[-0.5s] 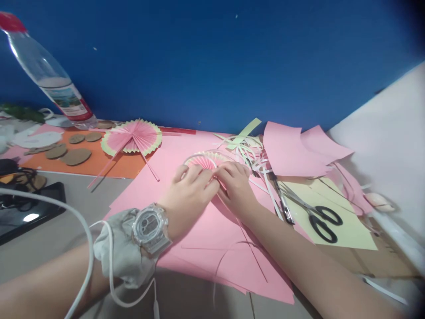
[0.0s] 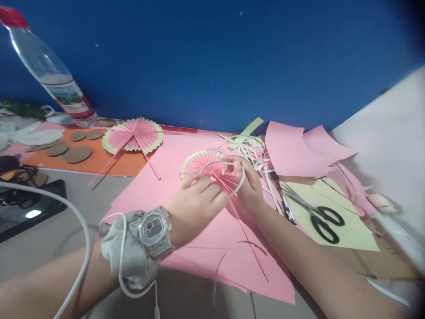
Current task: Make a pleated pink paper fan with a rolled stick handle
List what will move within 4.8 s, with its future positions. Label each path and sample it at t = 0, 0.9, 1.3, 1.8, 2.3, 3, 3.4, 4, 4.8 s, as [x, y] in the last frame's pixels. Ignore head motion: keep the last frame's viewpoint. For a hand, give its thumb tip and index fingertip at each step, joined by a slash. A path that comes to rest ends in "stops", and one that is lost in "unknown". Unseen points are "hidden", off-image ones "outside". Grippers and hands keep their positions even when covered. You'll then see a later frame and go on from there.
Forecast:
thin roll of white tape: [221, 180] [235, 180] [220, 169] [215, 172] [213, 173] [214, 164] [201, 162] [201, 164] [189, 161]
left hand: [218, 199]/[220, 201] [225, 202]/[226, 207] [214, 192]/[230, 180] [211, 192]/[228, 176] [211, 189]/[224, 173] [207, 178]/[214, 170] [204, 174]/[199, 179] [206, 180]/[205, 184] [200, 174]/[195, 181]
right hand: [236, 164]/[222, 162] [236, 162]/[221, 173] [238, 173]/[250, 143] [222, 181]/[218, 167] [221, 181]/[221, 172] [223, 180]/[228, 180] [221, 173]/[225, 174] [230, 167]/[233, 167] [232, 160]/[235, 161]

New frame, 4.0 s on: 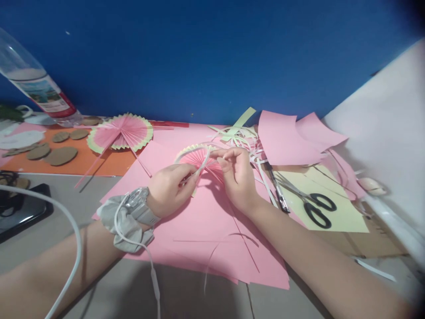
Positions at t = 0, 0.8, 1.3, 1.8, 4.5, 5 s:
thin roll of white tape: [191, 158] [178, 156] [171, 147] [164, 140] [156, 159] [163, 161]
black-handled scissors: [305, 198] [305, 198] [305, 198] [305, 198] [309, 176] [210, 180]
left hand: [198, 174]/[197, 179] [191, 169]/[187, 176] [179, 159]/[180, 161] [175, 158]/[177, 155] [160, 176]/[165, 183] [161, 173]/[171, 170]
right hand: [221, 160]/[224, 159] [224, 152]/[227, 153] [214, 166]/[217, 168] [198, 195]/[195, 204] [298, 187]/[289, 176] [219, 195]/[215, 177]

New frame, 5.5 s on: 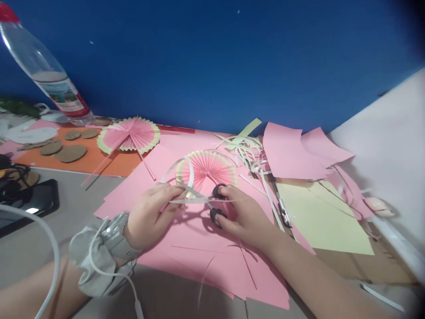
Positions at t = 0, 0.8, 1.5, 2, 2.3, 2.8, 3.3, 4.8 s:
thin roll of white tape: [180, 174] [183, 180] [183, 182] [183, 181] [184, 181] [186, 181] [187, 183] [170, 179]
black-handled scissors: [207, 200] [204, 199] [205, 202] [204, 201] [204, 201] [204, 203] [203, 203] [219, 194]
left hand: [177, 199]/[186, 201] [183, 200]/[186, 211] [184, 201]/[190, 211] [183, 197]/[187, 211] [184, 197]/[187, 211] [184, 198]/[189, 209] [181, 202]/[190, 205] [174, 186]/[171, 195]
right hand: [217, 213]/[214, 200] [219, 214]/[222, 213] [218, 216]/[221, 214] [215, 215]/[217, 214] [214, 216]/[217, 216] [215, 216]/[217, 215] [217, 218]/[215, 208] [222, 210]/[227, 206]

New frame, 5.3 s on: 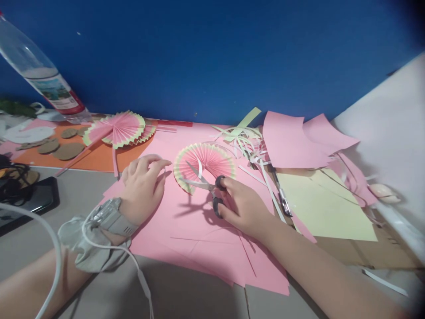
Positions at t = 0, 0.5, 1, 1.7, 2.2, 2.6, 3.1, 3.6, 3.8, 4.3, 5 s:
thin roll of white tape: [154, 170] [143, 168] stops
black-handled scissors: [209, 188] [197, 206] [195, 200] [198, 198] [203, 195] [202, 194] [200, 197] [199, 199] [199, 199] [198, 200] [198, 203]
short strip of white tape: [200, 170] [176, 187] [172, 177] [162, 157] [184, 173] [186, 177] [188, 181] stops
left hand: [163, 177]/[170, 165] [166, 172]/[181, 184] [173, 168]/[170, 175] [153, 156]/[162, 155] [184, 199]/[185, 169] [182, 203]/[189, 177] [184, 203]/[190, 181] [183, 207]/[192, 182] stops
right hand: [216, 202]/[218, 194] [213, 209]/[210, 202] [210, 208]/[207, 196] [212, 206]/[209, 190] [214, 202]/[215, 184] [214, 204]/[211, 188] unknown

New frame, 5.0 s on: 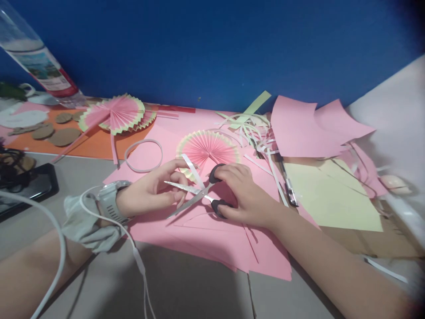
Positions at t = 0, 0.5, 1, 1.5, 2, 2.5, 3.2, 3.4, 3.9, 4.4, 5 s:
black-handled scissors: [203, 192] [273, 134] [297, 150] [300, 155] stops
short strip of white tape: [193, 170] [191, 168] [189, 164] [186, 156] [190, 157] [192, 151] [193, 153] [202, 159] [270, 108] [258, 115] [242, 131]
left hand: [187, 197]/[195, 171] [185, 194]/[194, 170] [184, 193]/[195, 165] [186, 198]/[193, 158] [179, 182]/[194, 157] [179, 182]/[192, 148] [185, 180]/[196, 154] [194, 189]/[204, 164] [188, 181]/[199, 160] [184, 174]/[193, 156] [206, 239]/[199, 220]
right hand: [219, 203]/[211, 183] [272, 150]/[270, 146] [303, 154]/[320, 158] [280, 136]/[284, 140] [202, 159]/[206, 173] [215, 147]/[217, 163] [213, 149]/[219, 157] [222, 148]/[226, 156] [328, 91]/[323, 105] [314, 103]/[313, 116] [302, 122]/[296, 135]

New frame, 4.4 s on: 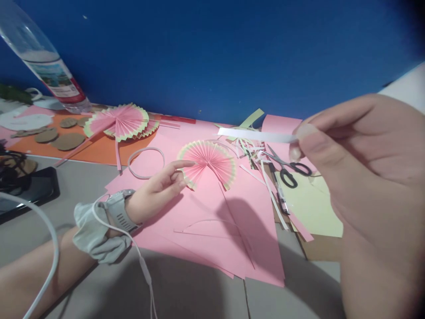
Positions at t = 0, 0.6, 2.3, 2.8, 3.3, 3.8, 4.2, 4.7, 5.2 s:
short strip of white tape: [256, 136] [243, 147] [265, 198] [225, 191] [201, 218] [210, 217] [211, 221] [210, 177] [209, 170]
rolled pink paper stick: [207, 233] [207, 233] [220, 198] [217, 180] [194, 211] [196, 196] [196, 202] [181, 182] [181, 185]
left hand: [187, 181]/[195, 165] [206, 244]/[199, 226] [197, 193]/[197, 194] [201, 197]/[203, 191] [209, 205]/[202, 219] [208, 191]/[201, 202] [212, 197]/[204, 209] [189, 161]/[185, 178] [189, 166]/[186, 177]
right hand: [299, 131]/[298, 141] [290, 144]/[286, 154] [311, 154]/[285, 179] [247, 173]/[251, 178] [215, 197]/[221, 203] [223, 197]/[228, 203] [219, 204]/[231, 210] [221, 182]/[216, 182] [204, 186]/[213, 187]

